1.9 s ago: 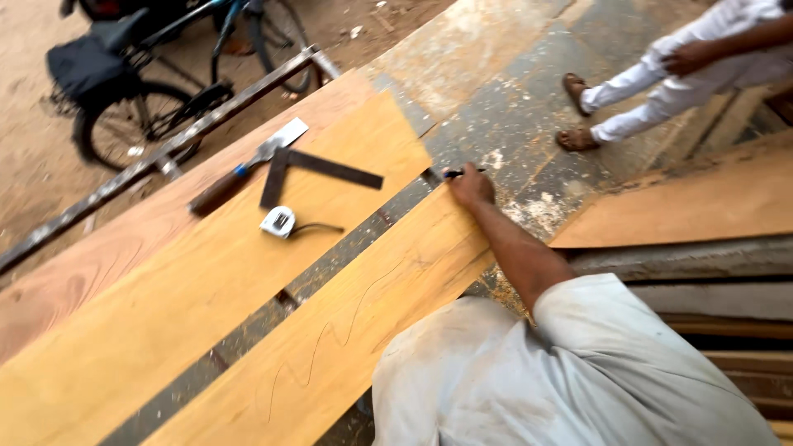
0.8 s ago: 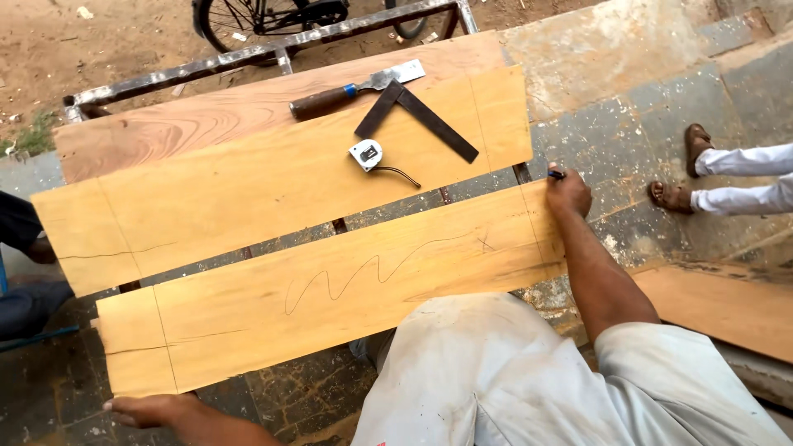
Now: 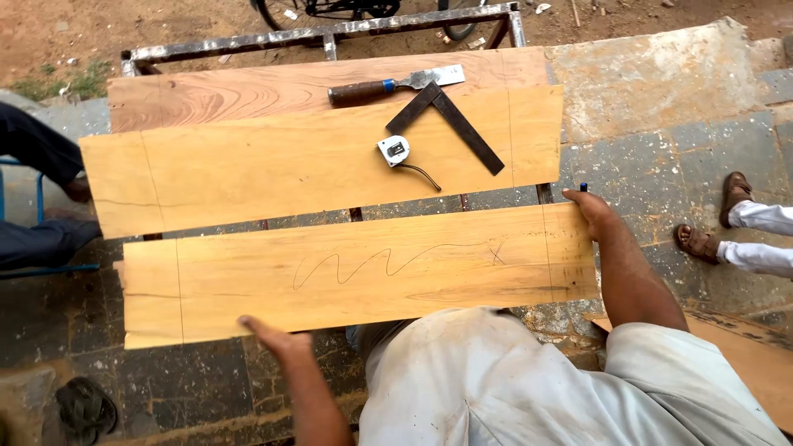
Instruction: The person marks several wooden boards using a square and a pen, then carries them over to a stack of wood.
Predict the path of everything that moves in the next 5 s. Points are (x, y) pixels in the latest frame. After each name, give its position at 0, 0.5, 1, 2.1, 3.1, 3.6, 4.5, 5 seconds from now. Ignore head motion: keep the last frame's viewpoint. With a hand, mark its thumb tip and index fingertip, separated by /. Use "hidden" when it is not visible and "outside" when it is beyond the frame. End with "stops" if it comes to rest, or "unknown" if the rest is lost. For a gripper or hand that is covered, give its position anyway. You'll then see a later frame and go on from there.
yellow wooden board with zigzag and X mark: (359, 273) (358, 284) (281, 333) (650, 393) outside outside (686, 444) (686, 444)
black and blue pen: (584, 188) (621, 237) (611, 426) outside outside outside (589, 387) (505, 312)
left hand: (235, 322)/(255, 319) (276, 351)/(293, 311) outside/(250, 385) outside outside outside (442, 376)/(428, 354) (363, 368)/(348, 363)
right hand: (564, 191)/(564, 204) (594, 232)/(592, 230) (583, 441)/(581, 421) outside outside outside (577, 385)/(588, 388) (490, 320)/(497, 314)

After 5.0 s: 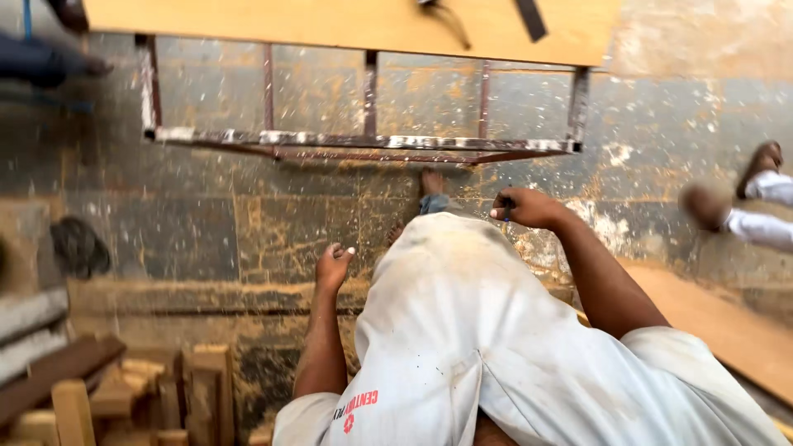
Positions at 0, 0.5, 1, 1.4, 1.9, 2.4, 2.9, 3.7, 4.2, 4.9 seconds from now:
yellow wooden board with faint marks: (347, 22) (347, 22) (347, 22) (347, 22) (347, 22) outside (374, 5) (373, 130) (378, 114) (375, 118)
white and blue tape measure: (428, 4) (428, 4) outside outside (451, 8) (469, 121) (511, 158) (553, 261) (546, 240) (518, 212)
dark metal try square: (530, 19) (530, 19) outside outside outside (495, 91) (555, 133) (592, 250) (586, 225) (557, 197)
black and blue pen: (507, 211) (571, 10) outside outside (481, 9) (488, 134) (528, 187) (573, 295) (570, 273) (547, 236)
left hand: (352, 249)/(338, 244) (375, 204)/(368, 213) outside outside (458, 20)/outside outside outside (335, 156)/(366, 136) (372, 181)/(368, 128) outside
right hand: (490, 215)/(498, 213) (551, 9)/(562, 0) (523, 7)/outside outside (455, 5)/outside (471, 114)/(483, 112) (512, 159)/(523, 157) (554, 269)/(563, 264) (548, 247)/(557, 238) (529, 208)/(534, 202)

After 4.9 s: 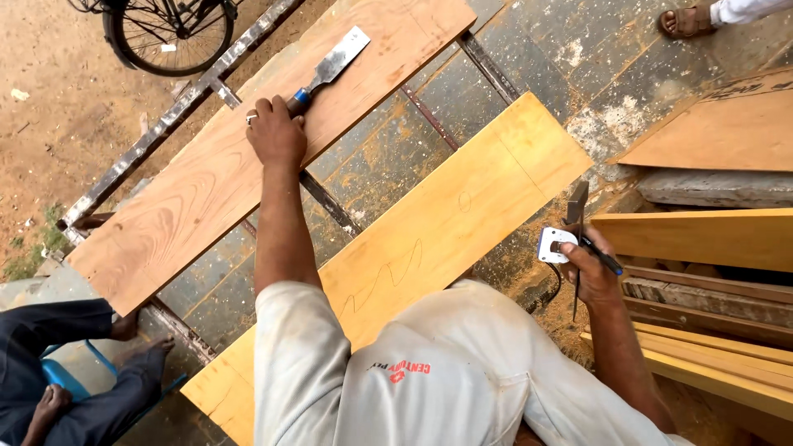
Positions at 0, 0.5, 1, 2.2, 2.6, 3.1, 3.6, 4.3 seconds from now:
yellow wooden board with faint marks: (396, 260) (396, 260) (396, 260) (368, 240) (359, 228) (367, 223) (371, 204) (371, 204)
white and blue tape measure: (558, 245) (553, 247) (589, 265) (597, 199) (605, 213) (618, 203) (598, 184) (594, 202)
dark metal try square: (579, 217) (582, 219) (625, 253) hidden (663, 166) (670, 167) (643, 147) (645, 163)
wide chisel with wooden handle: (310, 92) (436, 170) (571, 274) (591, 217) (598, 236) (605, 230) (590, 212) (587, 230)
black and blue pen: (601, 256) (595, 263) (628, 287) (648, 220) (654, 241) (665, 230) (648, 207) (641, 229)
left hand: (301, 120)/(280, 107) (440, 211)/(421, 201) (560, 320)/(548, 282) (439, 262)/(404, 230) (426, 239)/(387, 207) (362, 311)/(340, 273) (318, 233)/(291, 228) (237, 187)/(249, 177)
right hand: (566, 247)/(564, 232) (565, 253)/(562, 231) (602, 275)/(610, 259) (602, 207)/(609, 178) (614, 224)/(622, 205) (632, 212)/(635, 196) (608, 191)/(613, 175) (603, 210)/(611, 201)

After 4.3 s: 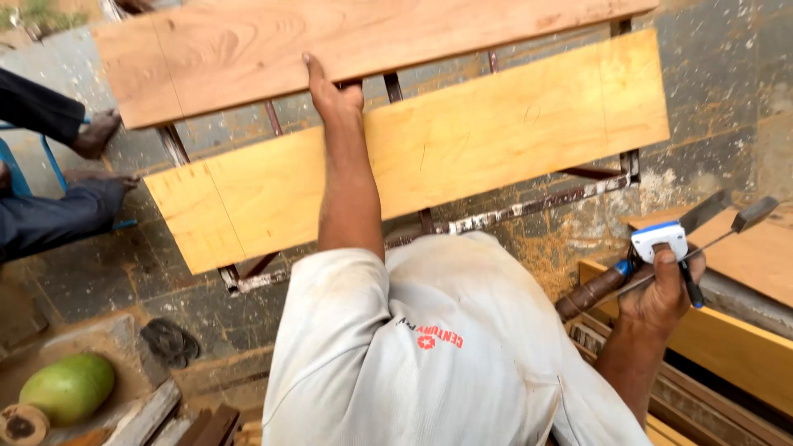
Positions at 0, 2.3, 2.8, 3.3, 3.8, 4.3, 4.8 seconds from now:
pinkish-brown grained wooden board: (359, 43) hidden (458, 142) (421, 142) (391, 162) stops
white and blue tape measure: (659, 242) (761, 358) (737, 366) (722, 335) (704, 306) (512, 358) outside
dark metal try square: (734, 229) (767, 345) (759, 361) (762, 332) (758, 264) (506, 245) (491, 358)
wide chisel with wooden handle: (628, 264) (689, 341) (663, 359) (656, 340) (658, 304) (528, 300) (496, 401)
black and blue pen: (690, 285) (741, 377) (708, 394) (710, 372) (720, 325) (547, 296) (507, 406)
right hand: (667, 253)/(673, 248) (737, 346)/(738, 332) (706, 363)/(711, 350) (698, 337)/(704, 327) (695, 295)/(704, 280) (516, 302)/(517, 272) (476, 407)/(486, 382)

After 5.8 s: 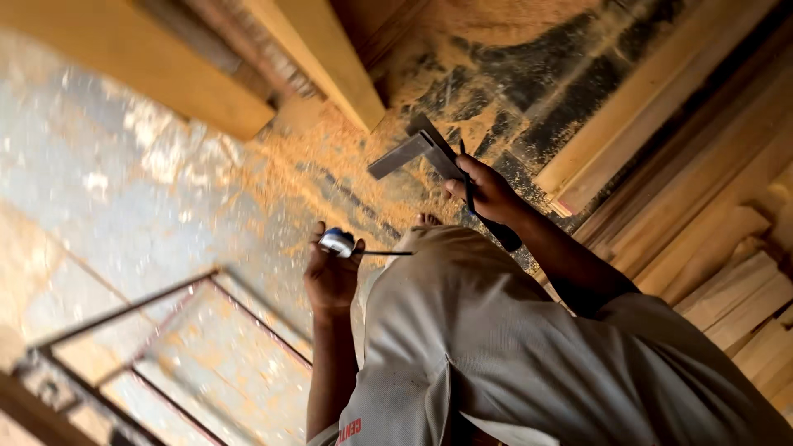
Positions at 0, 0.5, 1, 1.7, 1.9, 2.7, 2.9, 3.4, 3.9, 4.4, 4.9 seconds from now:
white and blue tape measure: (337, 243) (356, 69) outside outside outside outside hidden hidden hidden hidden hidden
dark metal try square: (424, 146) (524, 12) outside outside outside hidden hidden hidden hidden hidden hidden
wide chisel with wooden handle: (461, 180) (554, 35) outside outside outside hidden hidden hidden hidden hidden hidden
black and blue pen: (466, 176) (548, 50) outside outside outside hidden hidden hidden hidden hidden hidden
left hand: (309, 243)/(321, 225) (337, 79)/(344, 80) outside outside outside outside/(486, 5) (504, 80)/(482, 96) (481, 181)/(470, 197) (366, 319)/(366, 329) (260, 428)/(260, 428) outside
right hand: (446, 184)/(440, 177) (518, 61)/(534, 58) outside outside outside unknown

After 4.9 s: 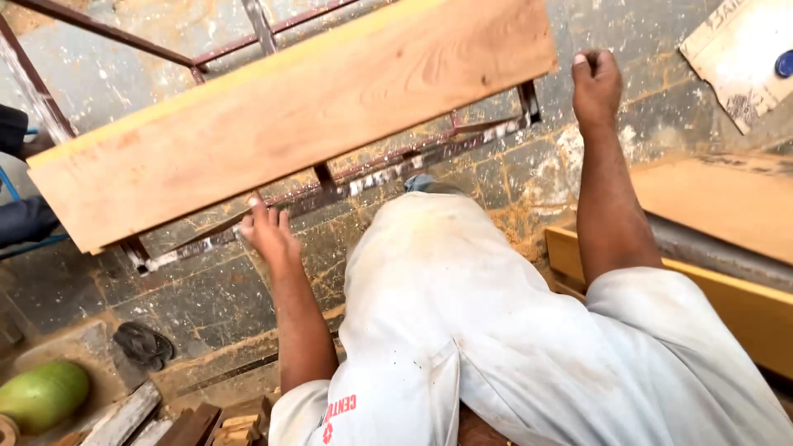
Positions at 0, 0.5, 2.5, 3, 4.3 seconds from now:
yellow wooden board with faint marks: (279, 59) (297, 89) (532, 421) (638, 338) (664, 281)
pinkish-brown grained wooden board: (310, 118) (311, 128) (497, 443) (625, 338) (647, 307)
left hand: (258, 198)/(251, 203) (212, 196)/(234, 178) (607, 344)/(601, 365) (664, 339)/(651, 369) (608, 270)/(597, 255)
right hand: (578, 56)/(579, 58) outside/(514, 9) unknown

